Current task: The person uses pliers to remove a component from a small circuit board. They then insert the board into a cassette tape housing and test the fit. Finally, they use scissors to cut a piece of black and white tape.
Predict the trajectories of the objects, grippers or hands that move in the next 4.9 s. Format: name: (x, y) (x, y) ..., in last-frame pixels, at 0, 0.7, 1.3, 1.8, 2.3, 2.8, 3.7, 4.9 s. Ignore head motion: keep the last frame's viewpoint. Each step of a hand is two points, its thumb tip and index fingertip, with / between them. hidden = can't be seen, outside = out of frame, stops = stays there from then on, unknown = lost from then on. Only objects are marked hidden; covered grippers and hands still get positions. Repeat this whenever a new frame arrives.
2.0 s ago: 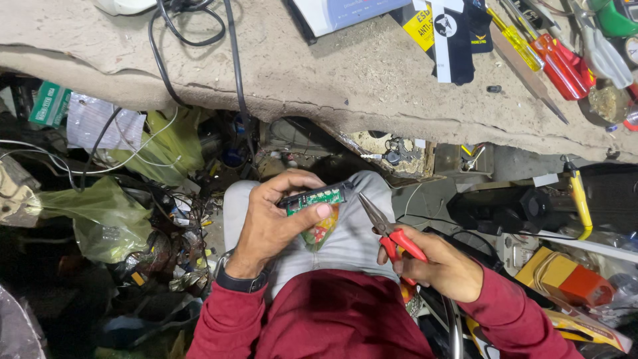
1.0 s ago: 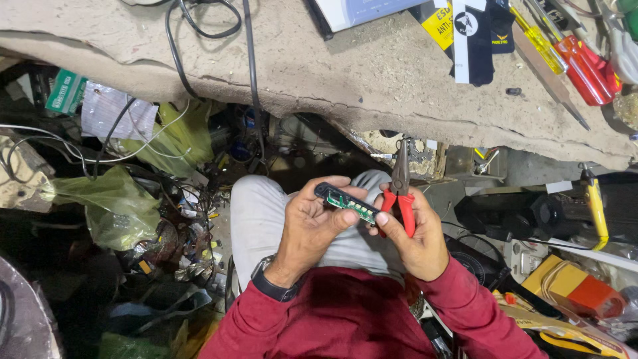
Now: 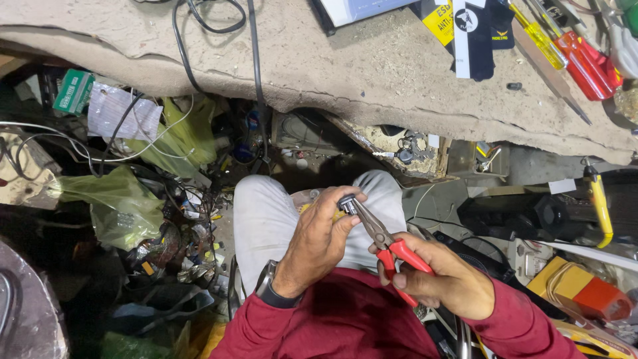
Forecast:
red-handled long-nose pliers: (388, 246) (391, 239) (435, 217) (405, 228) (405, 216) (403, 215) (431, 187) (400, 227)
small green circuit board with black display faceplate: (348, 204) (353, 205) (331, 196) (342, 205) (345, 214) (343, 216) (335, 211) (347, 207)
left hand: (358, 217)/(356, 190) (354, 214)/(355, 187) (339, 207)/(342, 186) (356, 219)/(357, 191) (361, 219)/(356, 184) (361, 217)/(353, 182) (346, 226)/(356, 196) (361, 213)/(358, 186)
right hand: (395, 282)/(385, 274) (389, 259)/(395, 223) (426, 246)/(437, 203) (416, 255)/(410, 203) (425, 231)/(405, 194) (427, 237)/(404, 191) (450, 233)/(415, 182) (398, 254)/(401, 211)

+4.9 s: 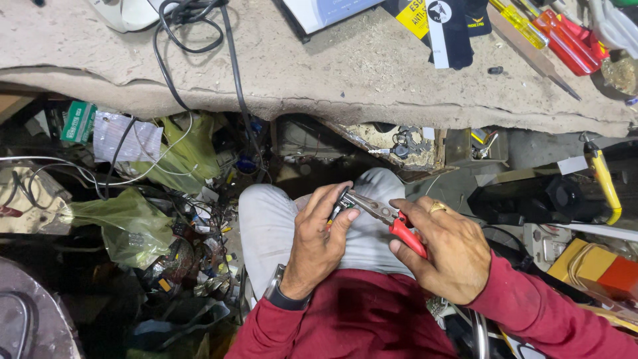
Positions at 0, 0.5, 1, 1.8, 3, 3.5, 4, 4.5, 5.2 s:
red-handled long-nose pliers: (396, 220) (409, 210) (398, 215) (401, 212) (410, 212) (388, 220) stops
left hand: (356, 209)/(350, 183) (334, 207)/(348, 186) (337, 205)/(349, 184) (345, 205)/(351, 183) (328, 203)/(337, 180) (343, 208)/(349, 186) (344, 210)/(350, 189) (345, 208)/(346, 183) (340, 207)/(346, 183)
right hand: (396, 247)/(395, 204) (411, 247)/(393, 211) (414, 244)/(400, 189) (409, 240)/(406, 183) (415, 247)/(404, 192) (402, 247)/(390, 194) (406, 250)/(392, 198) (405, 250)/(395, 192) (409, 252)/(396, 198)

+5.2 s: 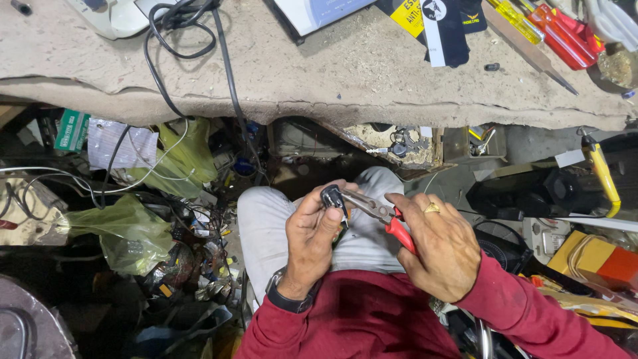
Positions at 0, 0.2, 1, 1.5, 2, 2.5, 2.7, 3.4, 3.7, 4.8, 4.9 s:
left hand: (337, 208)/(342, 184) (325, 204)/(336, 180) (339, 209)/(342, 184) (341, 209)/(345, 184) (337, 210)/(343, 185) (343, 212)/(348, 186) (345, 213)/(348, 187) (343, 214)/(345, 187) (318, 207)/(327, 183) (323, 206)/(331, 180) (325, 207)/(333, 181)

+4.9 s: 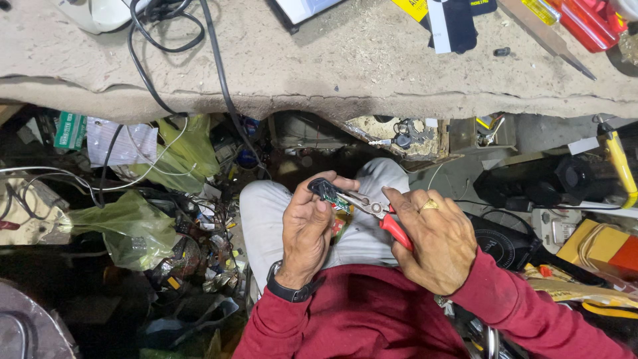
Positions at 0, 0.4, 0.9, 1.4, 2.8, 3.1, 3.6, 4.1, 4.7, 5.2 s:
red-handled long-nose pliers: (384, 213) (384, 219) (388, 219) (387, 221) (396, 222) (396, 221) (397, 222) (405, 222) (411, 221) (387, 224)
small green circuit board with black display faceplate: (330, 194) (328, 203) (326, 205) (326, 205) (326, 199) (325, 199) (325, 201) (314, 195) (311, 196) (317, 200)
left hand: (324, 203)/(332, 175) (348, 212)/(334, 180) (347, 218)/(335, 184) (343, 219)/(331, 184) (335, 213)/(323, 177) (334, 211)/(320, 177) (334, 213)/(322, 179) (310, 203)/(302, 170) (315, 215)/(307, 181) (323, 214)/(315, 182)
right hand: (401, 247)/(388, 187) (401, 249)/(390, 189) (411, 249)/(391, 193) (409, 253)/(391, 191) (417, 253)/(399, 192) (416, 250)/(398, 191) (410, 242)/(399, 192) (426, 252)/(407, 193) (426, 247)/(415, 192) (402, 248)/(391, 195)

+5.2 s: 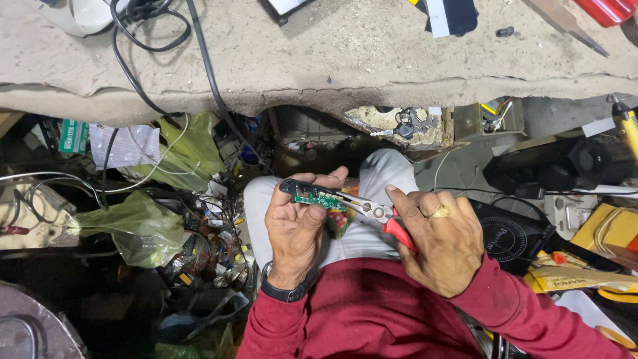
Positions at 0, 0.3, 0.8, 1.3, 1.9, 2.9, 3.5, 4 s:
red-handled long-nose pliers: (387, 216) (386, 215) (400, 210) (412, 203) (479, 177) (401, 197) (430, 188) outside
small green circuit board with black display faceplate: (313, 194) (315, 198) (290, 186) (302, 187) (307, 169) (332, 208) (319, 202) (308, 177)
left hand: (319, 209)/(311, 176) (330, 212)/(317, 183) (289, 198)/(281, 171) (298, 195)/(293, 156) (313, 182)/(300, 137) (324, 200)/(346, 171) (304, 179)/(331, 165) (329, 183)/(315, 141)
right hand: (403, 241)/(390, 186) (401, 237)/(390, 184) (416, 235)/(400, 183) (416, 238)/(409, 184) (461, 194)/(496, 163) (431, 212)/(398, 179) (457, 220)/(430, 167) (579, 17)/outside

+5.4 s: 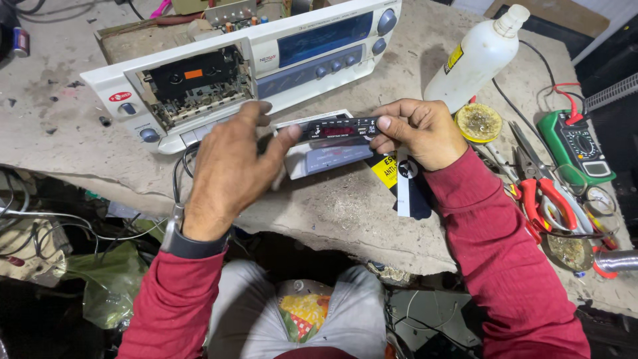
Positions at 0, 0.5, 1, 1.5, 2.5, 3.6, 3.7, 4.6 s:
small green circuit board with black display faceplate: (337, 130) (347, 134) (372, 138) (355, 140) (325, 142) (339, 144) stops
white and blue cassette door housing: (324, 152) (328, 148) (330, 145) (307, 151) (324, 152) (339, 154) stops
left hand: (298, 130)/(266, 107) (321, 172)/(290, 102) (298, 147)/(291, 107) (286, 133)/(289, 105) (295, 141)/(292, 109) (302, 152)/(291, 136) (302, 150)/(289, 135) (306, 145)/(298, 120)
right hand: (383, 118)/(373, 118) (387, 120)/(375, 112) (388, 116)/(369, 109) (318, 158)/(287, 129) (356, 158)/(344, 138) (375, 139)/(377, 119) stops

